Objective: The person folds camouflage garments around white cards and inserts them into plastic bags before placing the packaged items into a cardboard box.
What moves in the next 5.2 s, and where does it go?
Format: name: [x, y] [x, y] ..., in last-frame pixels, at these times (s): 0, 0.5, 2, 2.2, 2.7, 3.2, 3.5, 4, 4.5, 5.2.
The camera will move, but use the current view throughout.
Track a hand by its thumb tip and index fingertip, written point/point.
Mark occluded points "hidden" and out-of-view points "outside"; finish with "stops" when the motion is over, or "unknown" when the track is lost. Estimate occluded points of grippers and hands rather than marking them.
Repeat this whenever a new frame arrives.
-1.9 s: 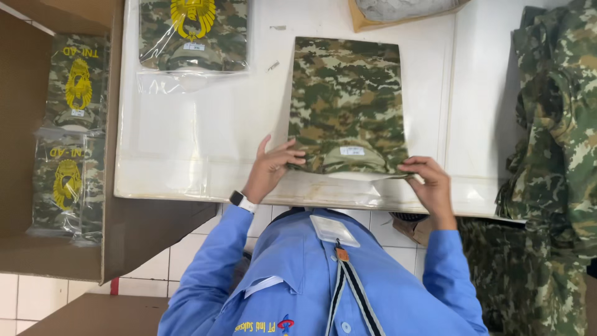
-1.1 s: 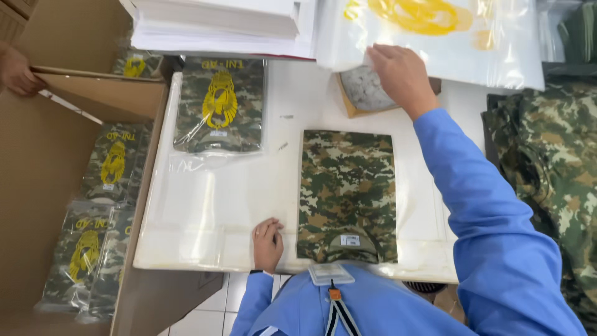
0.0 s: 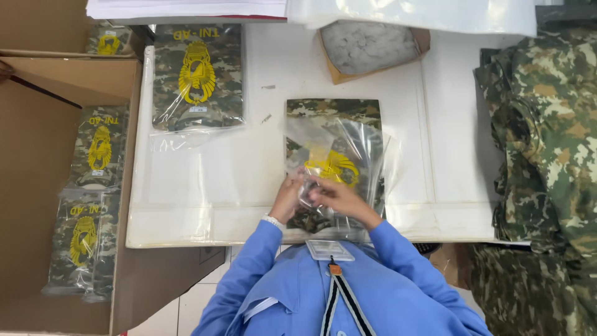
clear plastic bag with yellow emblem: [336, 168] [317, 159] [303, 156] [296, 150] [294, 135] [249, 70] [301, 89] [319, 95] [330, 96] [335, 89]
left hand: [306, 177]/[306, 171] [315, 177]/[303, 150] [340, 185]/[338, 181] [322, 187]/[328, 177] [248, 145]/[251, 132] [217, 112]/[183, 94] [284, 135]/[272, 113] [285, 134]/[269, 110] [293, 128]/[281, 120] [294, 123]/[287, 120]
right hand: [314, 203]/[310, 180] [379, 188]/[393, 176] [357, 181]/[361, 159] [363, 174]/[361, 166] [348, 125]/[346, 122] [312, 83]/[312, 60] [369, 110]/[365, 96] [376, 133]/[379, 130] [381, 141]/[383, 138] [379, 149]/[380, 143]

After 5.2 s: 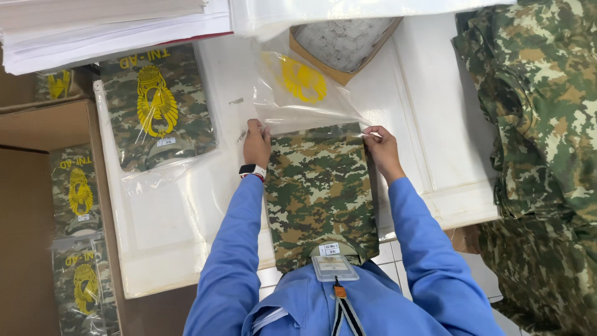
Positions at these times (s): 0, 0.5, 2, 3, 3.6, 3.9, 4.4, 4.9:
folded camouflage shirt: [321, 195] [321, 195] [321, 195] [318, 184] [318, 185] [318, 185] [307, 167] [307, 184]
clear plastic bag with yellow emblem: [305, 89] [305, 85] [306, 85] [293, 85] [288, 91] [295, 113] [282, 107] [284, 124]
left hand: [269, 133]/[261, 131] [262, 137]/[265, 127] [259, 125]/[252, 117] [261, 153]/[257, 147] [258, 165]/[248, 162] [264, 191]/[260, 193] [255, 182]/[257, 173] [259, 214]/[253, 198]
right hand: [364, 144]/[364, 137] [353, 140]/[360, 134] [360, 155]/[356, 147] [264, 162]/[265, 163] [356, 137]/[356, 135] [366, 168]/[369, 164] [349, 144]/[354, 135] [350, 169]/[346, 168]

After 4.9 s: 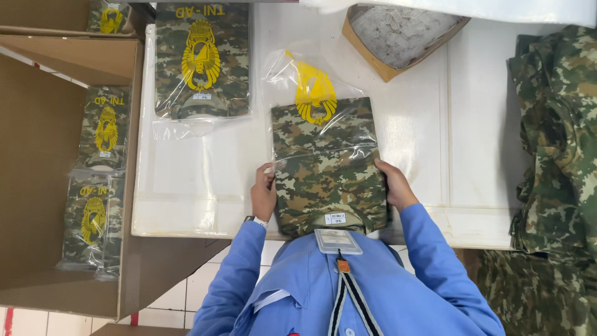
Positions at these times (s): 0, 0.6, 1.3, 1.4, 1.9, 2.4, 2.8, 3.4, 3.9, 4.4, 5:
folded camouflage shirt: [329, 166] [328, 158] [328, 158] [328, 158] [316, 124] [317, 144] [316, 146] [203, 61] [206, 60] [206, 72] [206, 72]
clear plastic bag with yellow emblem: [319, 105] [322, 124] [323, 130] [326, 136] [320, 135] [319, 148] [319, 150] [212, 64] [211, 64] [204, 82] [204, 82]
loose camouflage shirt: [539, 294] [539, 294] [539, 294] [539, 294] [539, 294] [539, 294] [539, 294] [539, 294] [539, 294] [539, 294] outside
left hand: [274, 186]/[272, 169] [278, 205]/[278, 203] [280, 217]/[280, 215] [284, 227]/[284, 228] [277, 224]/[276, 222] [317, 200]/[312, 178] [281, 200]/[272, 194] [160, 119]/[156, 118] [154, 116]/[141, 115] [259, 196]/[269, 190] [381, 217]/[392, 217]
right hand: [373, 164]/[369, 163] [384, 190]/[384, 190] [383, 204]/[388, 212] [388, 218]/[393, 226] [382, 215]/[381, 220] [354, 189]/[355, 187] [357, 193]/[358, 178] [232, 96]/[255, 85] [229, 92]/[244, 82] [332, 197]/[335, 185] [509, 298]/[522, 299]

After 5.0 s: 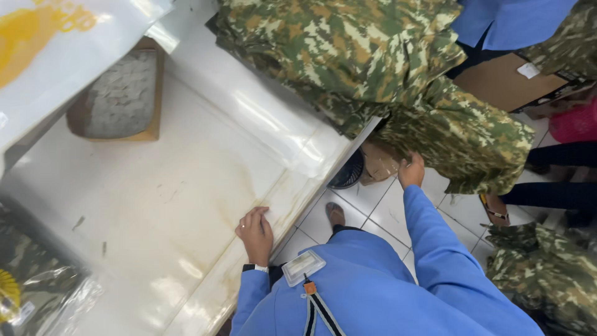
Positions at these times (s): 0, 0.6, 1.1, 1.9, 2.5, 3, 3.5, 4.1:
loose camouflage shirt: [462, 135] [484, 125] [489, 121] [494, 111] [460, 140] [452, 122] [434, 123] [455, 93]
left hand: [262, 225]/[268, 216] [301, 201]/[306, 197] [333, 175]/[337, 173] [436, 128]/[423, 126] [461, 173]/[462, 166] [436, 151]/[412, 121] [385, 136]/[395, 120] [324, 149]/[335, 129]
right hand: [404, 163]/[411, 155] [408, 108]/[409, 101] [427, 111]/[427, 110] [452, 120]/[461, 115] [457, 163]/[457, 142] [419, 163]/[423, 131] [415, 186]/[423, 142] [517, 75]/[515, 51]

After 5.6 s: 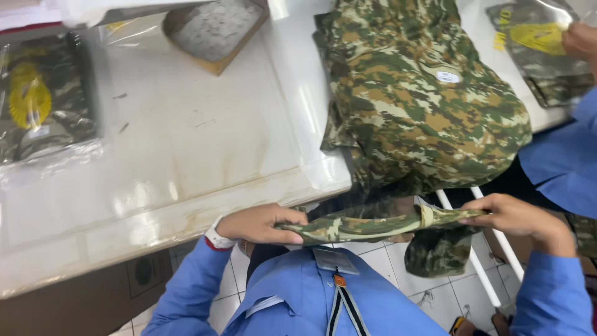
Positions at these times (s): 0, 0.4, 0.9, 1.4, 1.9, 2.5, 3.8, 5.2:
loose camouflage shirt: [382, 229] outside outside [109, 184] [178, 166] [181, 185] [187, 160] [192, 130]
left hand: [300, 248]/[303, 245] [56, 154]/[76, 133] outside/[11, 89] [66, 133]/[90, 134] [140, 208]/[125, 194] [122, 188]/[107, 176] [159, 154]/[150, 139] [153, 93]/[137, 77]

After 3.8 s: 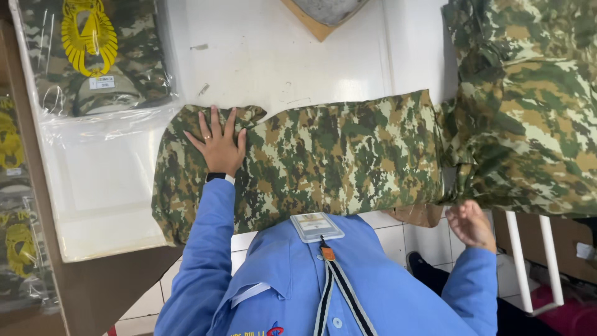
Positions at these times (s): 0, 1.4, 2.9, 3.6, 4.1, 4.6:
loose camouflage shirt: [308, 163] [300, 118] [166, 189] stops
white card: hidden hidden outside outside [335, 132] [329, 130]
left hand: [246, 134]/[237, 113] [239, 50]/[218, 23] [152, 222]/[134, 207] [142, 218]/[131, 206] [187, 131]/[179, 115] [168, 187]/[156, 175]
right hand: [468, 207]/[466, 211] [406, 36]/[412, 19] outside outside [381, 171]/[388, 159] [387, 162]/[394, 157]

